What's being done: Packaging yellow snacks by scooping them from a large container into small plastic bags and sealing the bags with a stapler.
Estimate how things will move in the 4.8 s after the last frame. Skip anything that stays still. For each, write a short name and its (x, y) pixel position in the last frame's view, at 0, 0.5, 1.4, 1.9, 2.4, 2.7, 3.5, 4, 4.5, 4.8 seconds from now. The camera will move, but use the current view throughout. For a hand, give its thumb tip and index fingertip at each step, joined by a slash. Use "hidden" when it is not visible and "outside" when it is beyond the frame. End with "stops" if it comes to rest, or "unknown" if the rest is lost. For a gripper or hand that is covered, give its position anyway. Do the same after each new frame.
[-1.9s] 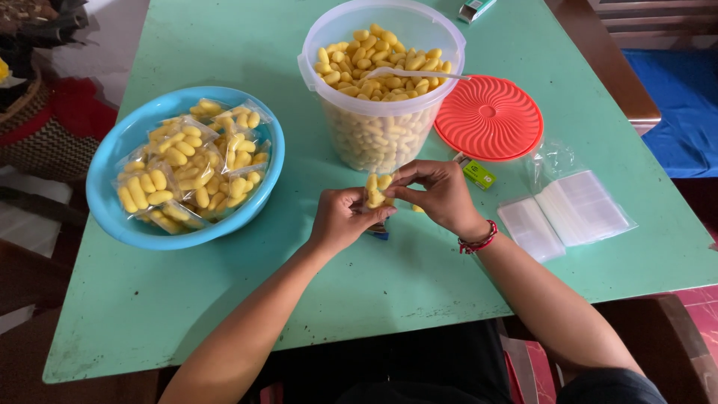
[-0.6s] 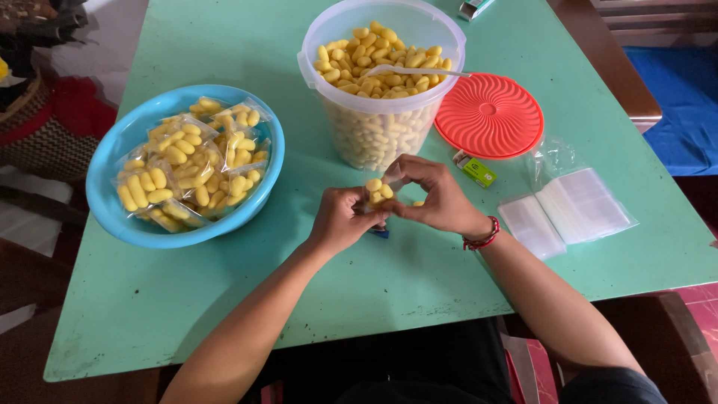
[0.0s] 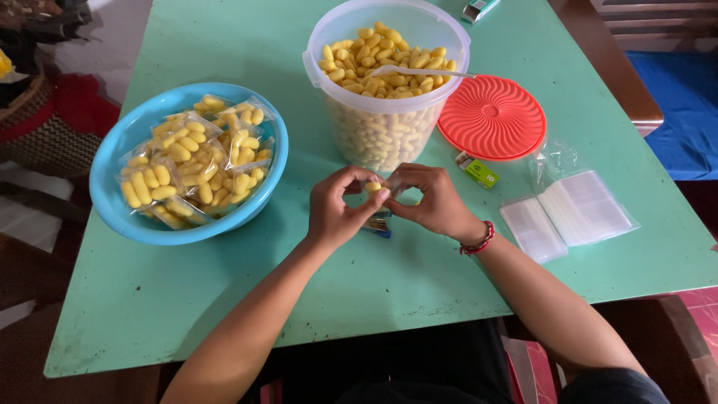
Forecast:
left hand: (385, 194)/(378, 183) (379, 187)/(373, 180) (382, 190)/(376, 184) (387, 190)/(381, 173) (379, 183)/(378, 173) (379, 180)/(379, 175) (384, 190)/(379, 186) (389, 191)/(383, 182) (385, 190)/(382, 183) (382, 187)/(382, 182)
right hand: (383, 202)/(383, 194) (384, 200)/(383, 189) (385, 190)/(385, 182) (390, 186)/(388, 179) (393, 182)/(391, 175) (391, 185)/(389, 174) (389, 188)/(387, 178) stops

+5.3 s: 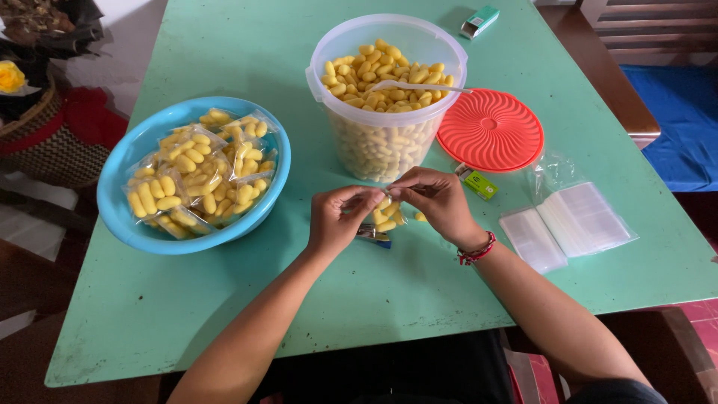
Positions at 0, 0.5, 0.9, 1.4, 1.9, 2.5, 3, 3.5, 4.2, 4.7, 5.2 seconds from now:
left hand: (381, 199)/(383, 194) (375, 190)/(377, 184) (371, 185)/(372, 181) (375, 189)/(373, 179) (373, 189)/(364, 194) (372, 186)/(380, 183) (370, 190)/(378, 173) (370, 195)/(383, 192) (368, 188)/(361, 193) (378, 193)/(373, 201) (376, 192)/(373, 196)
right hand: (391, 190)/(388, 188) (394, 190)/(386, 178) (398, 183)/(389, 180) (404, 185)/(394, 174) (399, 184)/(393, 177) (400, 183)/(393, 176) (403, 184)/(395, 176) (409, 186)/(395, 185) (399, 192)/(390, 185) (397, 197)/(388, 190) (393, 196)/(384, 183)

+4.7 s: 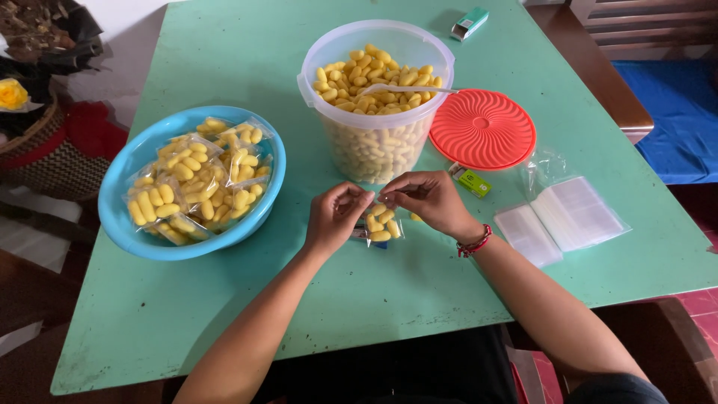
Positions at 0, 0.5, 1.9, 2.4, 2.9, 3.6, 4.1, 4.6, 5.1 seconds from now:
left hand: (372, 194)/(367, 202) (369, 194)/(367, 197) (371, 197)/(372, 198) (371, 200)/(372, 198) (371, 200)/(372, 199) (372, 198)/(372, 192) (373, 196)/(374, 185) (373, 200)/(377, 187) (373, 202)/(379, 193)
right hand: (389, 197)/(381, 191) (386, 197)/(377, 184) (384, 198)/(379, 193) (384, 197)/(380, 194) (385, 196)/(381, 197) (388, 193)/(382, 191) (395, 193)/(386, 187) (402, 196)/(391, 188) (406, 200)/(395, 190)

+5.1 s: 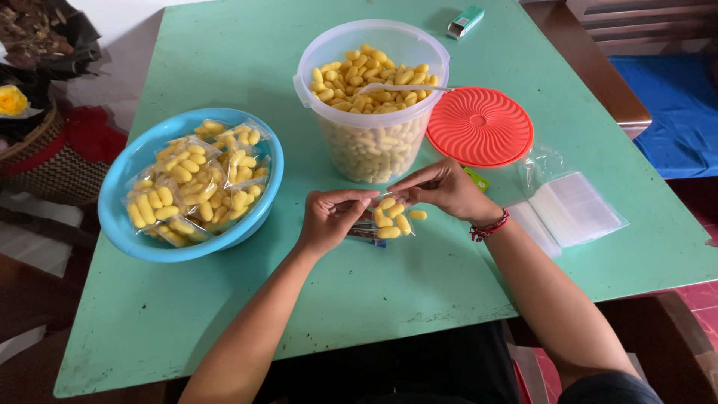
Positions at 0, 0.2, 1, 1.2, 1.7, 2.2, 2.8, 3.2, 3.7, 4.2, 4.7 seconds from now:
left hand: (371, 200)/(377, 191) (370, 200)/(376, 192) (362, 203)/(372, 201) (374, 205)/(369, 203) (374, 204)/(369, 203) (375, 207)/(374, 207) (379, 205)/(377, 204) stops
right hand: (404, 197)/(393, 188) (403, 198)/(393, 187) (396, 202)/(389, 195) (390, 206)/(383, 197) (389, 200)/(381, 193) (385, 207)/(377, 198) (386, 201)/(381, 199) stops

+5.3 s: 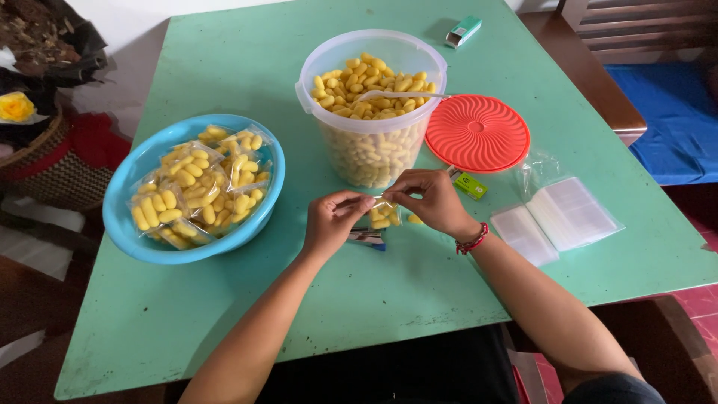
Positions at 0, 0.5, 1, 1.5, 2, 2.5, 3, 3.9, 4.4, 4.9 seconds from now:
small clear bag of yellow snacks: (384, 213) (383, 207) (355, 186) (355, 187) (370, 201) (368, 206) (371, 215) stops
blue and silver stapler: (363, 237) (363, 237) (363, 237) (369, 237) (409, 185) (399, 194) (397, 197) stops
left hand: (373, 201)/(373, 199) (368, 193)/(367, 192) (335, 175)/(335, 174) (336, 178)/(335, 174) (358, 197)/(359, 194) (359, 201)/(363, 199) (364, 205)/(367, 205) (385, 225)/(377, 190) (385, 226)/(378, 196) (383, 224)/(377, 198)
right hand: (387, 196)/(382, 195) (387, 193)/(388, 190) (380, 219)/(381, 201) (385, 248)/(370, 232) (388, 206)/(392, 177) (377, 214)/(381, 189) (374, 217)/(377, 196) (379, 218)/(376, 199) stops

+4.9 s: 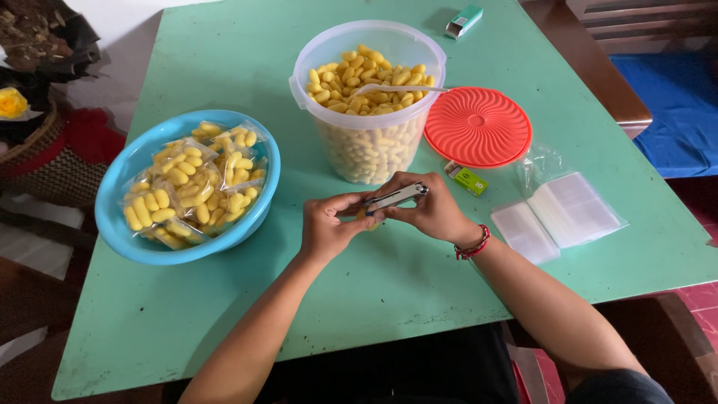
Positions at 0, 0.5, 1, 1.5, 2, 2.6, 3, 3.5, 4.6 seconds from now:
blue and silver stapler: (396, 198) (396, 185) (404, 179) (400, 183) (411, 180) (410, 189) (406, 192) (406, 192) (409, 167)
left hand: (381, 221)/(374, 194) (382, 215)/(369, 180) (358, 193)/(358, 190) (360, 194)/(358, 191) (368, 201)/(365, 198) (367, 200)/(365, 199) (374, 205)/(373, 201) (368, 202)/(370, 201) (358, 194)/(359, 191)
right hand: (376, 214)/(373, 200) (377, 208)/(378, 184) (382, 195)/(386, 170) (379, 201)/(380, 176) (394, 191)/(389, 188) (379, 204)/(378, 197) (379, 206)/(379, 203) (380, 206)/(379, 201) (400, 185)/(404, 174)

